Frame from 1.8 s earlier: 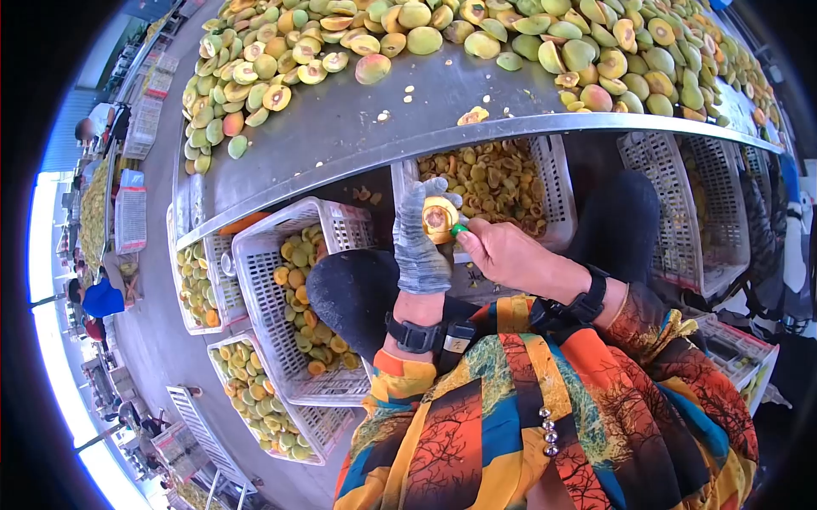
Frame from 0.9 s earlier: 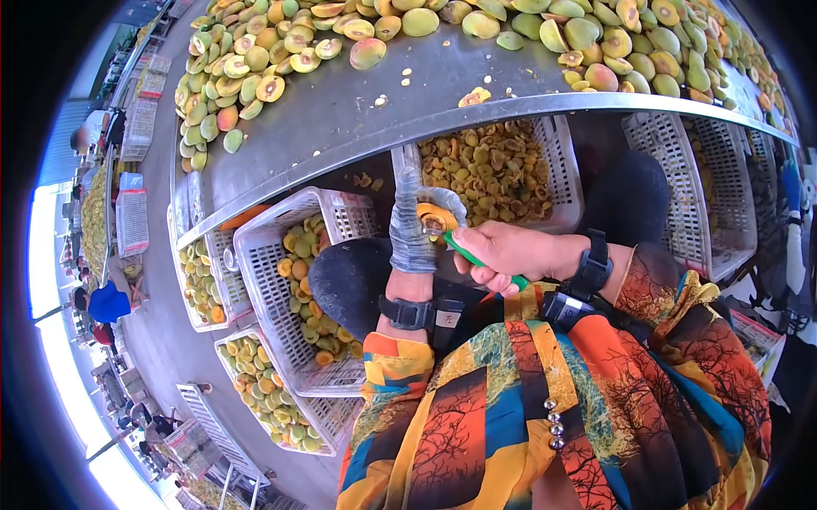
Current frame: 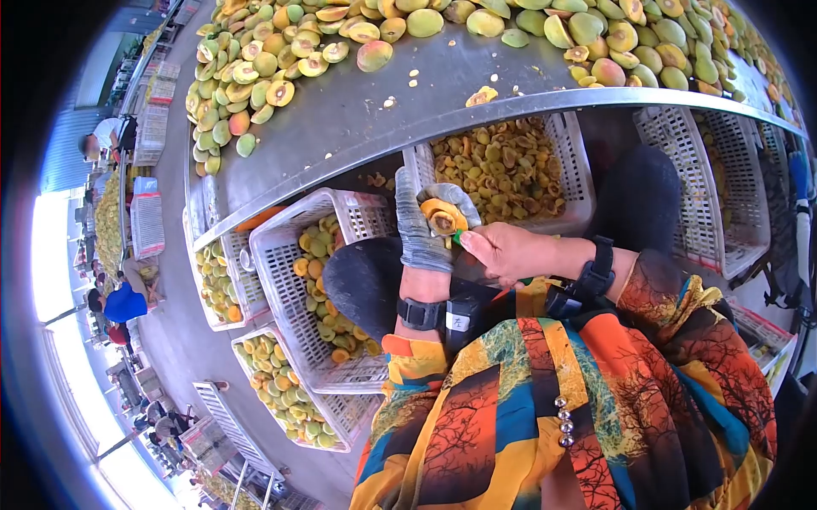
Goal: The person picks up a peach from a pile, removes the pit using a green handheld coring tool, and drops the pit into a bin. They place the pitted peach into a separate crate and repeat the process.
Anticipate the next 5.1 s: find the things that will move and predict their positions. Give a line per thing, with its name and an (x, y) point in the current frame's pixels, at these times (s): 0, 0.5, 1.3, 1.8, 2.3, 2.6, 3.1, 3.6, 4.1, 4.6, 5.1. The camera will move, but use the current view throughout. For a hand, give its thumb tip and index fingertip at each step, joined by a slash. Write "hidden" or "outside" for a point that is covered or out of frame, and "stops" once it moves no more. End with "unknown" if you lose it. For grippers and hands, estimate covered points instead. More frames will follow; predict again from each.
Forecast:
green-handled coring tool: (458, 238) (462, 240) (477, 251) (467, 204) (522, 131) (540, 23) (549, 77) (493, 200) (490, 213) (483, 204) (480, 212)
orange-fleshed peach half: (444, 217) (448, 213) (420, 194) (440, 212) hidden hidden hidden hidden hidden hidden hidden
yellow-green peach half: hidden hidden hidden hidden hidden hidden (509, 107) (452, 186) (453, 195) (455, 195) (464, 191)
left hand: (395, 174)/(446, 185) (390, 173)/(463, 193) (379, 171)/(422, 174) (400, 174)/(437, 182) (286, 282)/(276, 276) (270, 286)/(261, 277) (500, 108)/(484, 65) (418, 163)/(451, 155) (413, 174)/(445, 170) (414, 173)/(438, 163) (435, 165)/(443, 153)
right hand: (459, 237)/(475, 264) (462, 236)/(469, 273) (477, 223)/(477, 272) (467, 209)/(475, 218) (521, 140)/(541, 134) (557, 36)/(557, 36) (519, 91)/(540, 108) (497, 209)/(499, 209) (497, 221)/(503, 211) (490, 216)/(507, 214) (483, 226)/(501, 225)

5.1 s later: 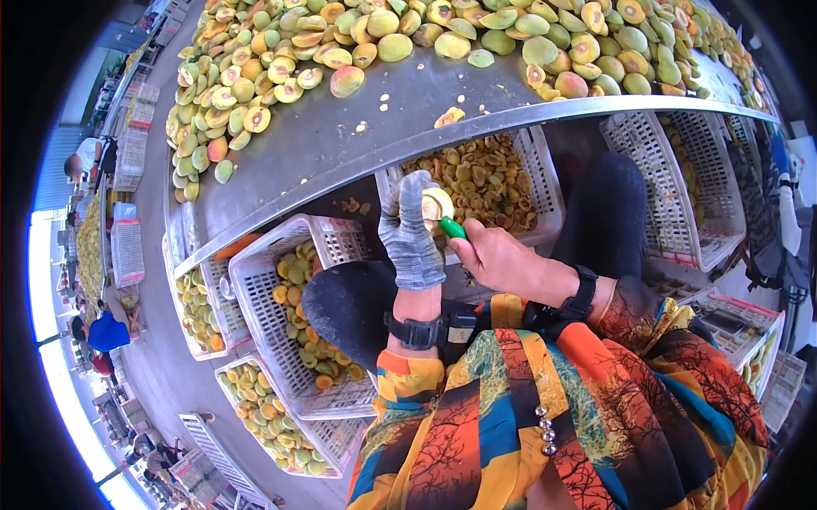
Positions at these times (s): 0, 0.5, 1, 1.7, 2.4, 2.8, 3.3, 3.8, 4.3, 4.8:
green-handled coring tool: (452, 228) (453, 230) (445, 239) (440, 261) (446, 263) (448, 262) (479, 190) (450, 214) (528, 135) (590, 173)
yellow-green peach half: (435, 209) (430, 211) (432, 211) (422, 241) (431, 237) (436, 227) (399, 229) (426, 232) hidden hidden
left hand: (406, 186)/(414, 173) (410, 177)/(424, 175) (420, 179)/(426, 179) (415, 209)/(430, 211) (398, 205)/(427, 209) (407, 197)/(431, 198) (352, 210)/(392, 202) (396, 208)/(410, 204) (247, 318)/(236, 318) (368, 81)/(349, 59)
right hand: (455, 241)/(473, 240) (453, 250)/(463, 240) (451, 267)/(449, 262) (444, 287)/(447, 284) (446, 296)/(445, 292) (451, 291)/(445, 286) (470, 208)/(485, 211) (455, 226)/(474, 224) (522, 153)/(543, 142) (573, 185)/(586, 178)

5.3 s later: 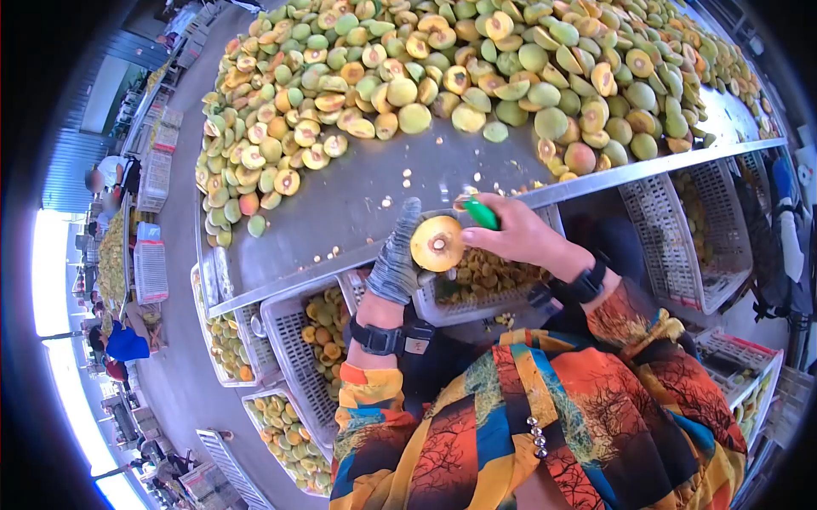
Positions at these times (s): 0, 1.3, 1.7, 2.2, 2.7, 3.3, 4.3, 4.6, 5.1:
green-handled coring tool: (479, 213) (478, 289) (462, 279) (459, 274) (463, 285) (475, 312) (486, 265) (478, 274) (476, 277)
orange-fleshed peach half: (438, 244) (457, 281) (450, 263) (452, 254) (452, 271) (459, 277) (454, 277) (450, 277) (454, 283)
left hand: (407, 204)/(440, 210) (440, 221)/(474, 251) (422, 241)/(437, 228) (436, 231)/(447, 223) (436, 234)/(447, 239) (433, 245)/(459, 256) (419, 252)/(461, 264) (404, 258)/(447, 251) (429, 264)/(448, 254)
right hand: (466, 239)/(471, 212) (476, 296)/(486, 295) (463, 284)/(467, 302) (464, 275)/(467, 307) (460, 287)/(477, 310) (472, 295)/(476, 333) (482, 268)/(490, 284) (476, 282)/(490, 286) (474, 287)/(483, 285)

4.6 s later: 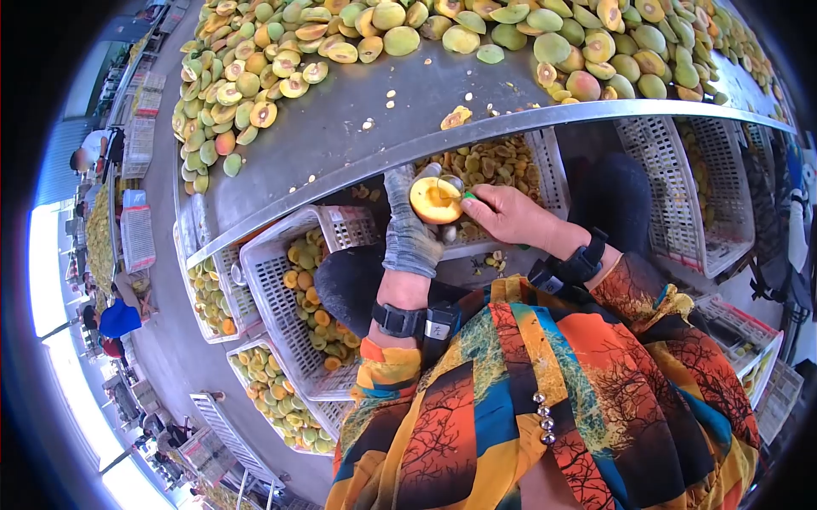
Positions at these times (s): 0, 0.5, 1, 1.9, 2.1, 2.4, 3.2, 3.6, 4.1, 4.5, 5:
green-handled coring tool: (467, 196) (466, 198) (500, 175) (531, 264) (530, 271) (521, 266) outside outside outside outside outside
orange-fleshed peach half: (435, 200) (440, 204) (286, 313) hidden hidden hidden hidden hidden hidden hidden hidden
pile of peach halves: (403, 17) (403, 17) (403, 17) (403, 17) (403, 17) (403, 17) (403, 17) outside (306, 3) outside (337, 19)
left hand: (383, 177)/(432, 172) (411, 181)/(433, 173) (282, 302)/(265, 292) unknown
right hand: (465, 204)/(482, 212) (462, 209)/(474, 210) (496, 186)/(515, 186) (519, 278)/(537, 268) (516, 284)/(536, 273) (513, 281)/(529, 258) outside outside outside outside outside

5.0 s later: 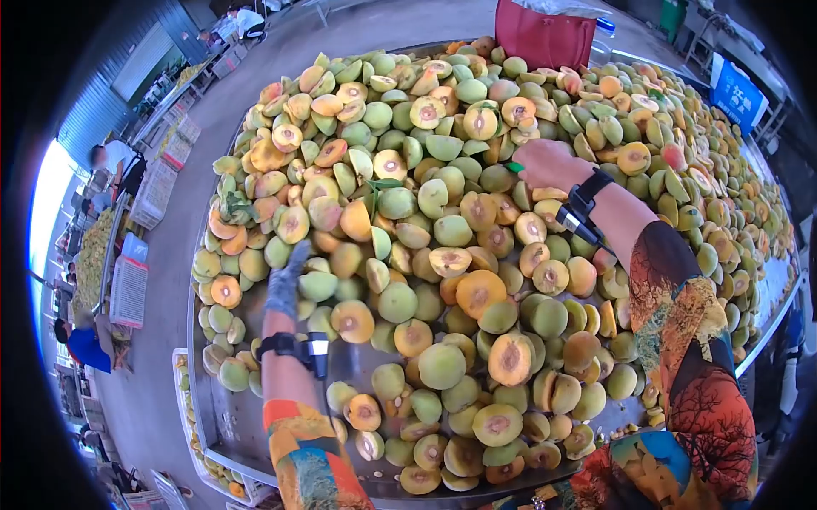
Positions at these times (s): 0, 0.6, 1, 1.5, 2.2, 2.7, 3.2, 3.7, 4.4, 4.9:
green-handled coring tool: (514, 167) (563, 260) (633, 290) (685, 430) (645, 509) outside outside outside outside outside
yellow-green peach half: hidden hidden (493, 496) (493, 496) hidden hidden outside outside outside outside
pile of peach halves: (466, 280) (524, 344) (554, 371) (536, 363) stops
left hand: (307, 255)/(310, 246) (510, 295)/(502, 284) (558, 352)/(529, 292) outside (506, 469)/(497, 461) (505, 477)/(496, 465) outside outside outside outside
right hand: (530, 173)/(529, 170) (574, 273)/(572, 260) (646, 306)/(642, 298) (672, 443)/(690, 429) outside/(644, 506) outside outside outside outside outside

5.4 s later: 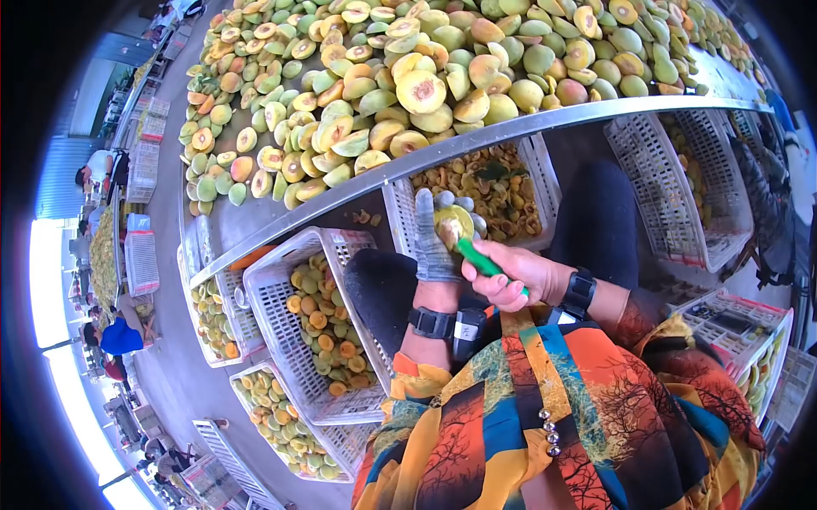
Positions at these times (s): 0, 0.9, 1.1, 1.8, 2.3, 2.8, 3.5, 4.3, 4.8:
green-handled coring tool: (476, 258) (485, 198) (505, 192) (450, 167) (446, 233) (447, 249) (457, 281) (432, 237) (486, 211)
yellow-green peach half: (453, 226) (408, 281) hidden hidden hidden hidden hidden hidden hidden
yellow-green peach half: hidden hidden hidden (392, 180) (409, 227) (429, 234) (433, 246) (412, 245) hidden
left hand: (421, 202)/(447, 200) (395, 264)/(385, 247) (305, 287)/(284, 281) (400, 208)/(379, 174) (364, 210)/(394, 183) (394, 211)/(419, 196) (403, 215)/(437, 220) (375, 218)/(405, 218) (289, 247)/(264, 240)
right hand: (474, 244)/(475, 279) (484, 214)/(500, 211) (497, 205)/(515, 197) (437, 186)/(432, 171) (446, 239)/(454, 233) (450, 249)/(459, 262) (446, 260)/(453, 300) (432, 245)/(447, 241) (481, 221)/(492, 213)

